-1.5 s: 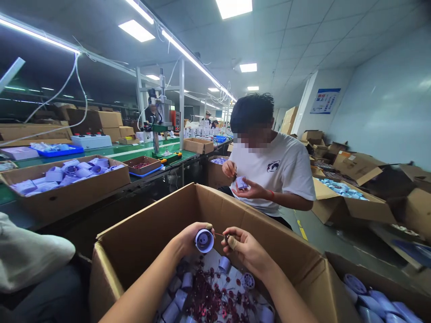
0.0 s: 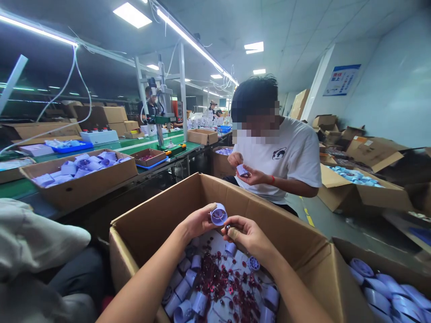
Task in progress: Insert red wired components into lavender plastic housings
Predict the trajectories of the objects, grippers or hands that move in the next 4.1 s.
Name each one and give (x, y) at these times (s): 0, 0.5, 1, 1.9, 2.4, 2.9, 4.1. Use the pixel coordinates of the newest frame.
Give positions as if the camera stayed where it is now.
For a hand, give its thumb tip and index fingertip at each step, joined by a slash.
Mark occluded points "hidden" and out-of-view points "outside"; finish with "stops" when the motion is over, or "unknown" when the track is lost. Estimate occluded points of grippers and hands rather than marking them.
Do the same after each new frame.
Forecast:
lavender plastic housing: (218, 214) (217, 215) (223, 219) (224, 221) (223, 226) stops
left hand: (217, 204)/(221, 210) (216, 204)/(220, 211) (225, 210)/(224, 208) (230, 213)/(227, 217) (232, 218)/(229, 222) (229, 215)/(229, 219) (225, 212)/(226, 221)
right hand: (227, 231)/(223, 226) (221, 233)/(220, 230) (227, 226)/(224, 221) (230, 225)/(224, 227) (227, 230)/(220, 227) (227, 225)/(221, 225) (230, 226)/(223, 217)

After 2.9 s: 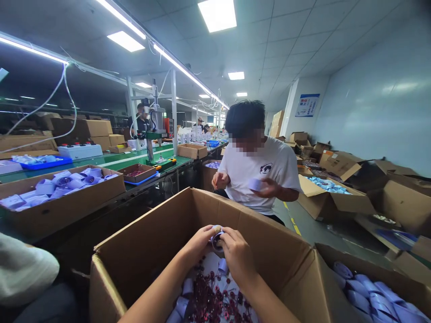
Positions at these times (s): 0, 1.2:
right hand: (222, 239)/(215, 239) (225, 240)/(218, 231)

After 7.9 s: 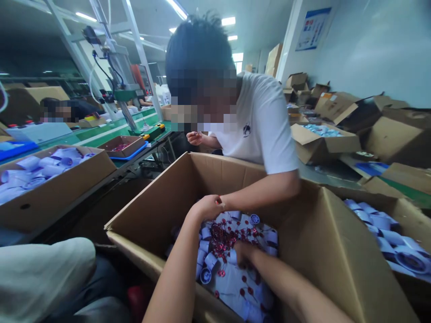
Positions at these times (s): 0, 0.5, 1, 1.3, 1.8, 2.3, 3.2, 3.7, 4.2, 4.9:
lavender plastic housing: hidden (230, 212) (233, 196) (231, 204) (231, 206) (226, 205) (221, 201) (209, 182) (220, 184) (227, 185)
red wired component: hidden hidden hidden hidden hidden (247, 194) (259, 184) (260, 186) (251, 197) (247, 202)
left hand: (223, 208)/(223, 208) (227, 187)/(229, 197) (233, 180)/(237, 183) (235, 182)/(240, 191) (235, 183)/(237, 201) (229, 182)/(235, 190) (217, 177)/(228, 186) (217, 190)/(209, 179) (224, 191)/(219, 176) (228, 195)/(225, 174)

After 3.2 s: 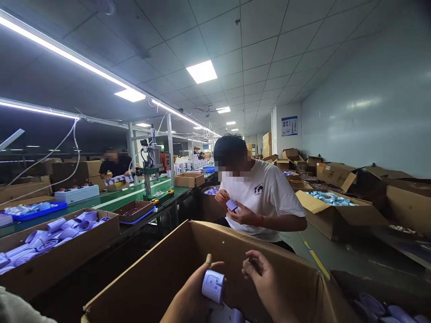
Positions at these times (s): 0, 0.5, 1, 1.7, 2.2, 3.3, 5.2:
lavender plastic housing: (213, 285) (203, 256) (213, 260) (219, 262) (224, 268) (237, 285) (311, 274)
red wired component: (249, 262) (247, 264) (238, 278) (233, 284) (231, 279) (236, 286) (307, 275)
left hand: (211, 250)/(223, 263) (210, 268)/(203, 252) (217, 270)/(212, 249) (219, 275)/(217, 247) (225, 279)/(225, 257) (237, 288)/(242, 275) (227, 303)/(234, 272)
right hand: (241, 260)/(244, 258) (239, 267)/(240, 259) (232, 280)/(231, 275) (229, 289)/(228, 285) (228, 286)/(226, 285) (237, 279)/(238, 275) (310, 268)/(310, 262)

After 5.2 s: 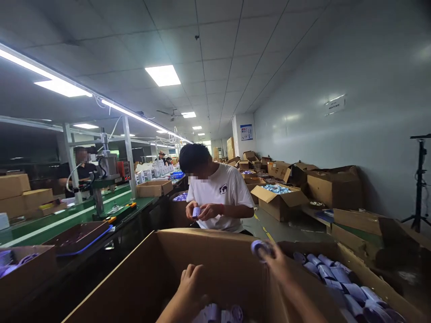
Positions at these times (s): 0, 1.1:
left hand: (199, 300)/(204, 269) (192, 310)/(195, 304)
right hand: (260, 245)/(261, 241) outside

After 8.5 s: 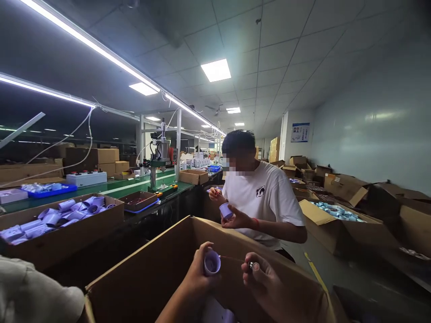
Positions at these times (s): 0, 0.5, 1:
red wired component: (251, 266) (236, 279) (226, 288)
right hand: (252, 264)/(247, 261) (235, 275)/(233, 275) (226, 290)/(226, 286)

